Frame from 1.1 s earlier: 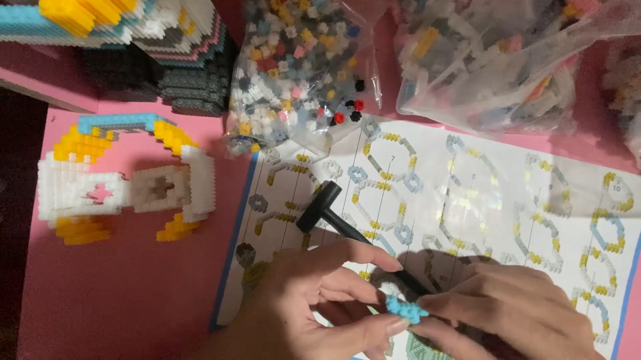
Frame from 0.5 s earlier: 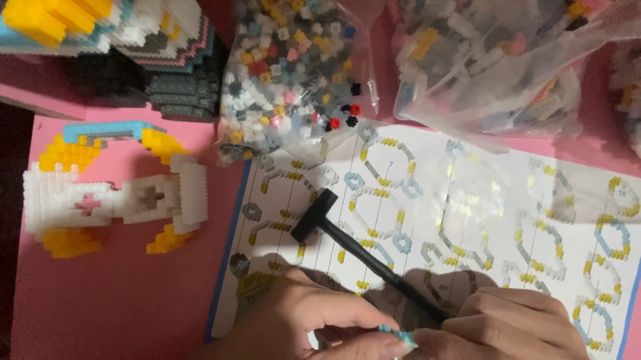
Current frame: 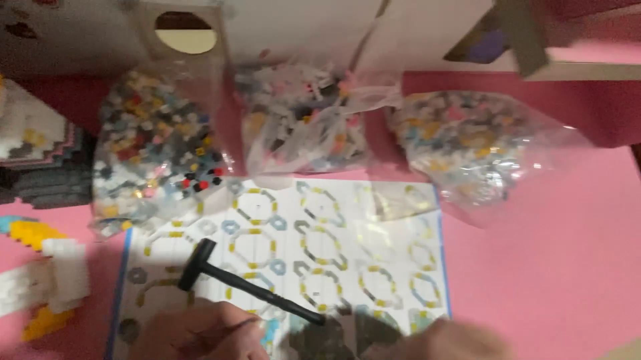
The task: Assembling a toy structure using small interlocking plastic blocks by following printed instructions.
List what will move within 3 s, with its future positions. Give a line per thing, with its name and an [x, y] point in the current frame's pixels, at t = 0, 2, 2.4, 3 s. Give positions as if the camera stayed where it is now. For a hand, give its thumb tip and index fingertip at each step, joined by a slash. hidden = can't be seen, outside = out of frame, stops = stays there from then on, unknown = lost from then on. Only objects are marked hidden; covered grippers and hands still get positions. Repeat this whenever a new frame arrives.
light blue block assembly: [269, 331] [261, 296] [261, 302] [238, 282]
left hand: [260, 324]/[261, 348] [245, 304]/[270, 284] [246, 304]/[268, 293] [258, 295]/[267, 285]

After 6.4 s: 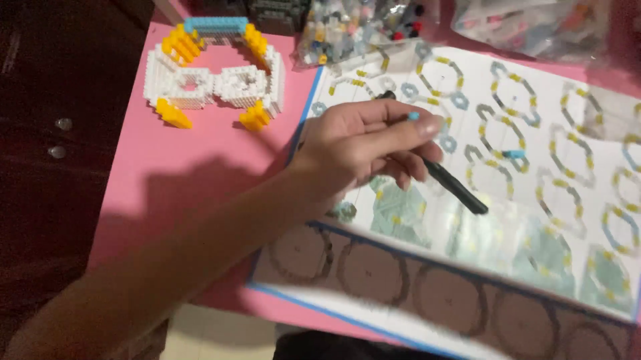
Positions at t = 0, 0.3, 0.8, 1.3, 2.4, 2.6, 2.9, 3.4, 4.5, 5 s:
light blue block assembly: [414, 117] [406, 102] [408, 102] [436, 145] [454, 167] [471, 168] [474, 147] [474, 154] hidden hidden
small light blue block: [514, 154] [514, 154] [514, 154] [514, 154] [525, 129] [531, 128] [525, 128] [524, 140] [542, 150] [560, 174]
left hand: [432, 127]/[442, 125] [422, 114]/[429, 114] [422, 117]/[429, 118] [450, 168]/[450, 151] [451, 187]/[461, 170] [455, 187]/[479, 168] [449, 143]/[428, 169] [455, 152]/[456, 181] unknown

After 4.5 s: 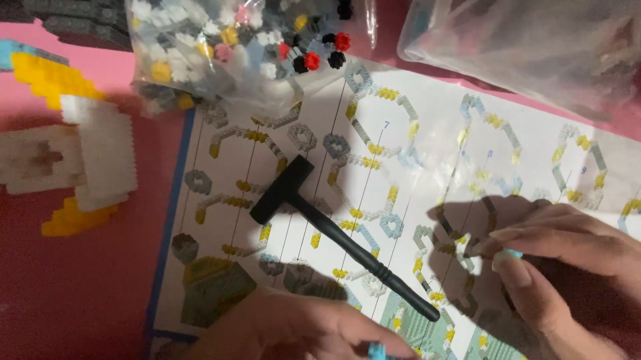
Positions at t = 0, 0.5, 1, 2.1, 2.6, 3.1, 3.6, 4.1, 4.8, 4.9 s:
small light blue block: [512, 254] [531, 273] hidden [489, 347] [482, 348] outside [460, 332] [441, 348] [430, 357] [430, 357]
right hand: [507, 254]/[492, 241] [507, 262]/[499, 256] [462, 308]/[448, 278] [492, 346]/[481, 337] outside/[476, 336] outside/[461, 341] [470, 335]/[461, 323] [456, 352]/[434, 319] outside/[436, 334] [452, 358]/[438, 331]

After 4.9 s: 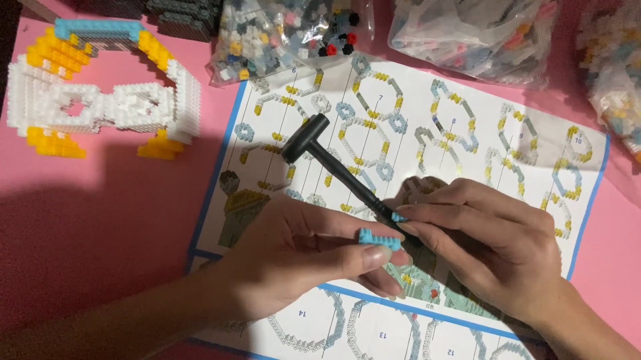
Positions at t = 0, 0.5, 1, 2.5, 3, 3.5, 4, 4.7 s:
light blue block assembly: [380, 239] [380, 226] [384, 243] [382, 250] [378, 249] [378, 248] [385, 256] [396, 262]
small light blue block: [399, 217] [404, 244] [397, 239] [391, 247] [396, 251] [396, 252] [402, 260] [410, 272]
left hand: [376, 257]/[401, 243] [369, 231]/[395, 243] [369, 252]/[382, 268] [369, 253]/[393, 259] [383, 269]/[395, 256] [387, 255]/[394, 250] [387, 262]/[394, 263] [380, 264]/[394, 256]
right hand: [415, 228]/[406, 213] [421, 247]/[409, 233] [413, 241]/[405, 233] [410, 255]/[407, 244] [411, 260]/[402, 246] [386, 273]/[398, 245] [407, 260]/[397, 258] [398, 274]/[412, 259]

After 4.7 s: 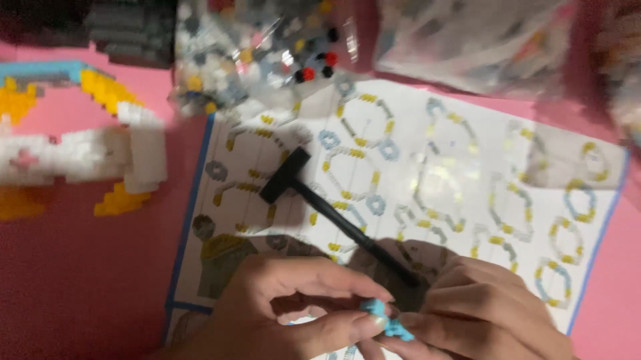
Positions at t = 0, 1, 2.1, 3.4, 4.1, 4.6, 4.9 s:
light blue block assembly: [387, 319] [360, 261] [369, 319] [366, 333] stops
clear bag of long, mostly white and gray blocks: [473, 45] outside [486, 7] [483, 4] outside [461, 14] [466, 20]
left hand: [370, 320]/[386, 299] [343, 246]/[359, 235] [353, 306]/[367, 287] [351, 327]/[372, 294] [341, 331]/[354, 298] [344, 333]/[358, 301] [346, 330]/[360, 301]
right hand: [388, 342]/[403, 324] outside/[577, 5] [495, 42]/[383, 34] [389, 108]/[388, 79] [475, 13]/outside [514, 50]/outside [491, 70]/[533, 24]

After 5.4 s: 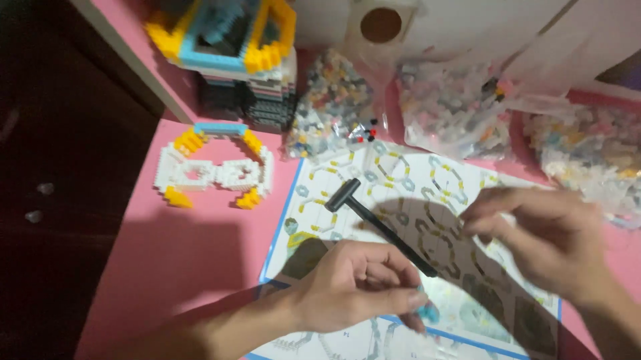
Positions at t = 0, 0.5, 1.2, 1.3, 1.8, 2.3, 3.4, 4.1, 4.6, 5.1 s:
light blue block assembly: [428, 311] [421, 281] [397, 249] [399, 249] [406, 263] [414, 280] [410, 281] [409, 285] [407, 286] [408, 296]
small light blue block: hidden [474, 217] [479, 211] [481, 210] [474, 209] [475, 227] [427, 268] [419, 273] [419, 277] [419, 280]
left hand: [420, 300]/[416, 296] [410, 274]/[423, 272] [388, 250]/[403, 247] [391, 252]/[403, 248] [400, 266]/[411, 264] [403, 271]/[414, 263] [405, 267]/[417, 266] [402, 268]/[420, 279] [404, 268]/[415, 289] [402, 277]/[416, 290]
right hand: [472, 227]/[470, 229] [483, 222]/[469, 217] [483, 213]/[471, 207] [485, 214]/[472, 206] [481, 211]/[468, 206] [476, 233]/[470, 220] [438, 270]/[427, 260] [431, 275]/[419, 264] [432, 279]/[420, 270] [428, 282]/[420, 277]

